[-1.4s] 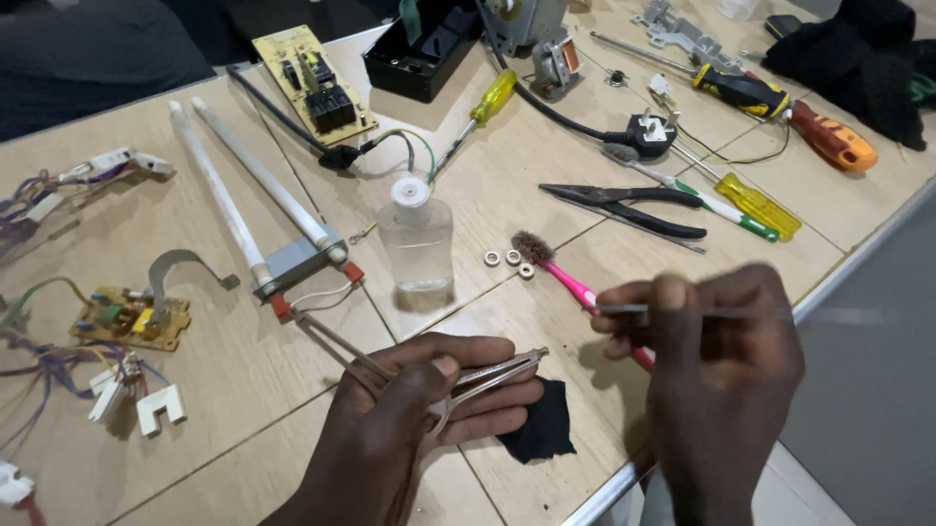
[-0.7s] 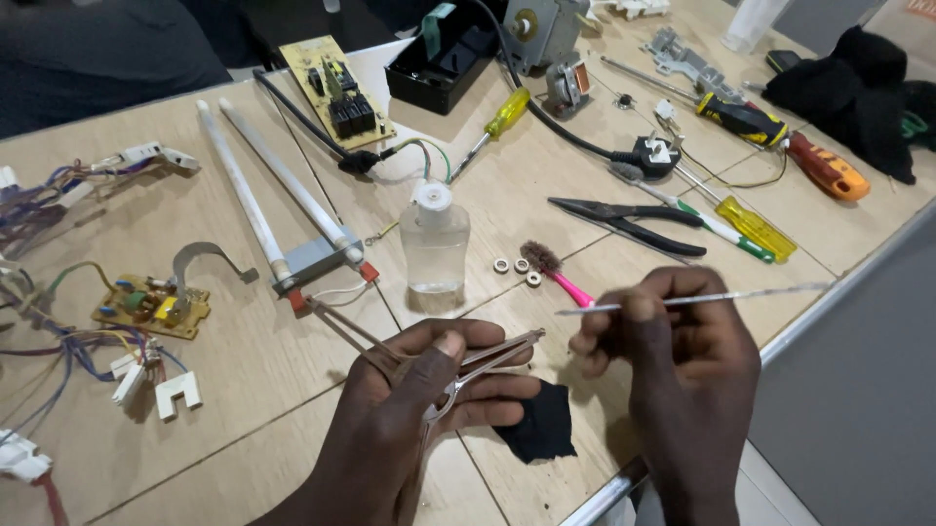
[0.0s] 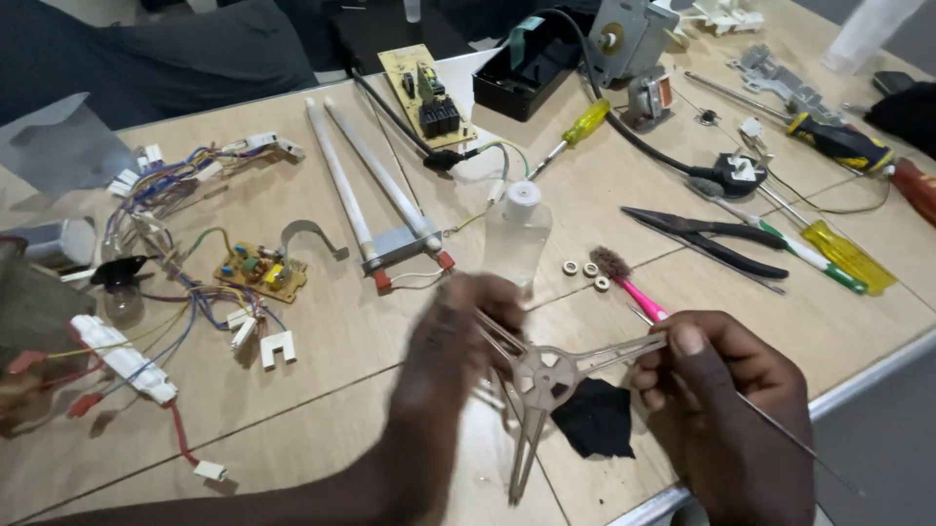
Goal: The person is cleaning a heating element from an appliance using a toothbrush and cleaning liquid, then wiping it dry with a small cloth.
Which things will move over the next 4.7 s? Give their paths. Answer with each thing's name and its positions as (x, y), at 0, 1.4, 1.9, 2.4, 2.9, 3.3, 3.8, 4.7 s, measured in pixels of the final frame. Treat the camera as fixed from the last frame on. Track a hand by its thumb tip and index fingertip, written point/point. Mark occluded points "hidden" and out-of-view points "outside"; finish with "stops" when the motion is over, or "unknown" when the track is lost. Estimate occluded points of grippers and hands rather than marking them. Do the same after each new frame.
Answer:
three-armed brown plastic roller support: (544, 377) (428, 350) (423, 353) (419, 352) stops
thin metal needle file: (749, 405) (738, 395) (724, 315) (715, 315) (714, 317) (710, 314) (696, 312) (679, 309)
left hand: (450, 293)/(518, 300) (581, 376)/(591, 346) (574, 387)/(588, 344) stops
right hand: (675, 328)/(653, 337) (680, 372)/(654, 371) (661, 316)/(630, 346) (652, 315)/(626, 347) (653, 314)/(627, 346) (652, 316)/(628, 346) (648, 319)/(621, 359) (645, 316)/(615, 351)

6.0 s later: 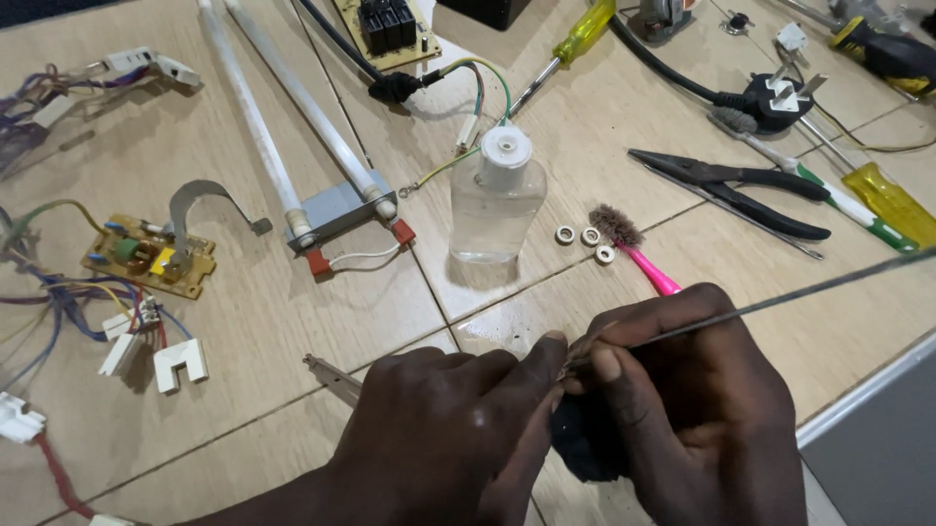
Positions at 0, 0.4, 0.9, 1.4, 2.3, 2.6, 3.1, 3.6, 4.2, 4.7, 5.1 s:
three-armed brown plastic roller support: (338, 381) (342, 374) (341, 378) (341, 376) (352, 385) (347, 381) (351, 376) (347, 374) (344, 379) (342, 375) (343, 360)
thin metal needle file: (746, 310) (701, 295) (735, 297) (719, 284) (681, 293) (694, 290) (716, 303) (712, 299) (701, 309) (706, 306) (697, 278)
left hand: (541, 404)/(556, 337) (554, 395)/(574, 333) (540, 411)/(560, 332) (546, 410)/(560, 330) (550, 421)/(564, 372) (548, 417)/(551, 387) (550, 412)/(555, 380) (557, 412)/(592, 344) (557, 406)/(578, 366) (554, 403)/(568, 382) (555, 394)/(556, 382)
right hand: (603, 346)/(610, 343) (623, 328)/(615, 322) (606, 340)/(618, 332) (609, 328)/(615, 324) (608, 338)/(605, 328) (606, 339)/(607, 325) (620, 329)/(615, 322) (621, 334)/(625, 321) (612, 343)/(613, 335) (612, 342)/(617, 333) (601, 328)/(608, 321)

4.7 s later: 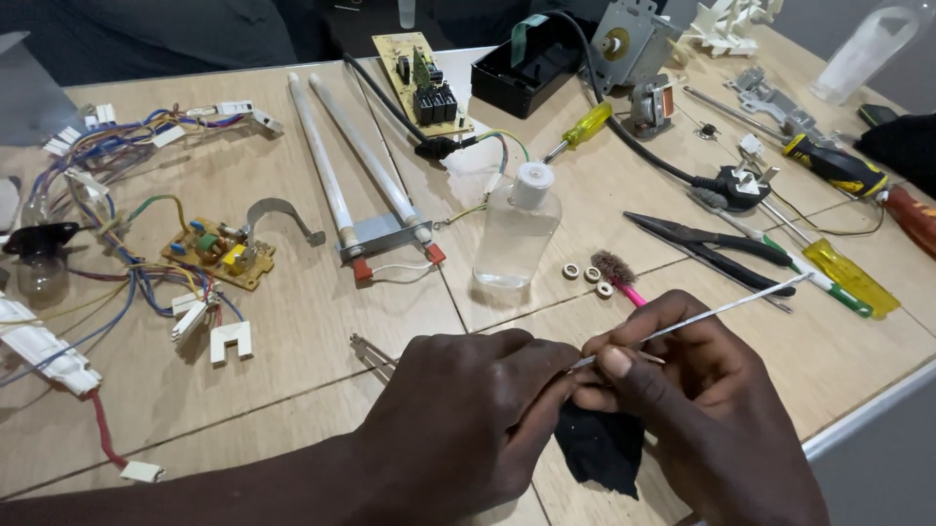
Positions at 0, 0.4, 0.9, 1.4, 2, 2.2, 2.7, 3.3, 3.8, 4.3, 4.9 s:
three-armed brown plastic roller support: (376, 359) (377, 348) (383, 352) (382, 350) (380, 352) (379, 352) (382, 353) (405, 336) (433, 336) (274, 421) (388, 375)
thin metal needle file: (690, 320) (683, 298) (688, 300) (693, 301) (698, 302) (691, 305) (693, 304) (726, 303) (752, 316) (779, 321) (752, 314)
left hand: (564, 388)/(576, 374) (565, 380)/(565, 375) (568, 389)/(574, 387) (573, 388)/(580, 371) (572, 389)/(577, 379) (574, 390)/(576, 374) (574, 388)/(569, 381) (587, 378)/(612, 355) (614, 394)/(630, 371) (681, 395)/(684, 361) (572, 397)/(585, 376)
right hand: (612, 351)/(616, 346) (603, 340)/(609, 337) (608, 346)/(618, 342) (610, 352)/(625, 352) (608, 352)/(617, 351) (604, 354)/(614, 354) (609, 353)/(618, 350) (662, 323)/(660, 316) (684, 340)/(673, 338) (707, 344)/(707, 339) (657, 348)/(672, 337)

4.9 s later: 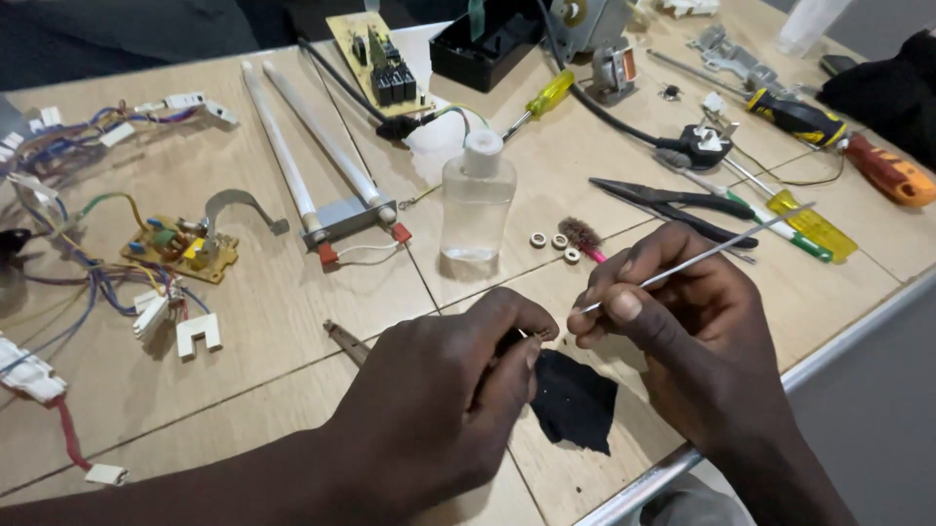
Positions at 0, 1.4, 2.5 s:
thin metal needle file: (698, 257) (628, 273) (659, 309)
left hand: (534, 353)/(547, 333) (529, 378)/(521, 347) (519, 375)/(514, 357)
right hand: (611, 299)/(626, 288) (557, 326)/(575, 318) (566, 341)/(574, 334)

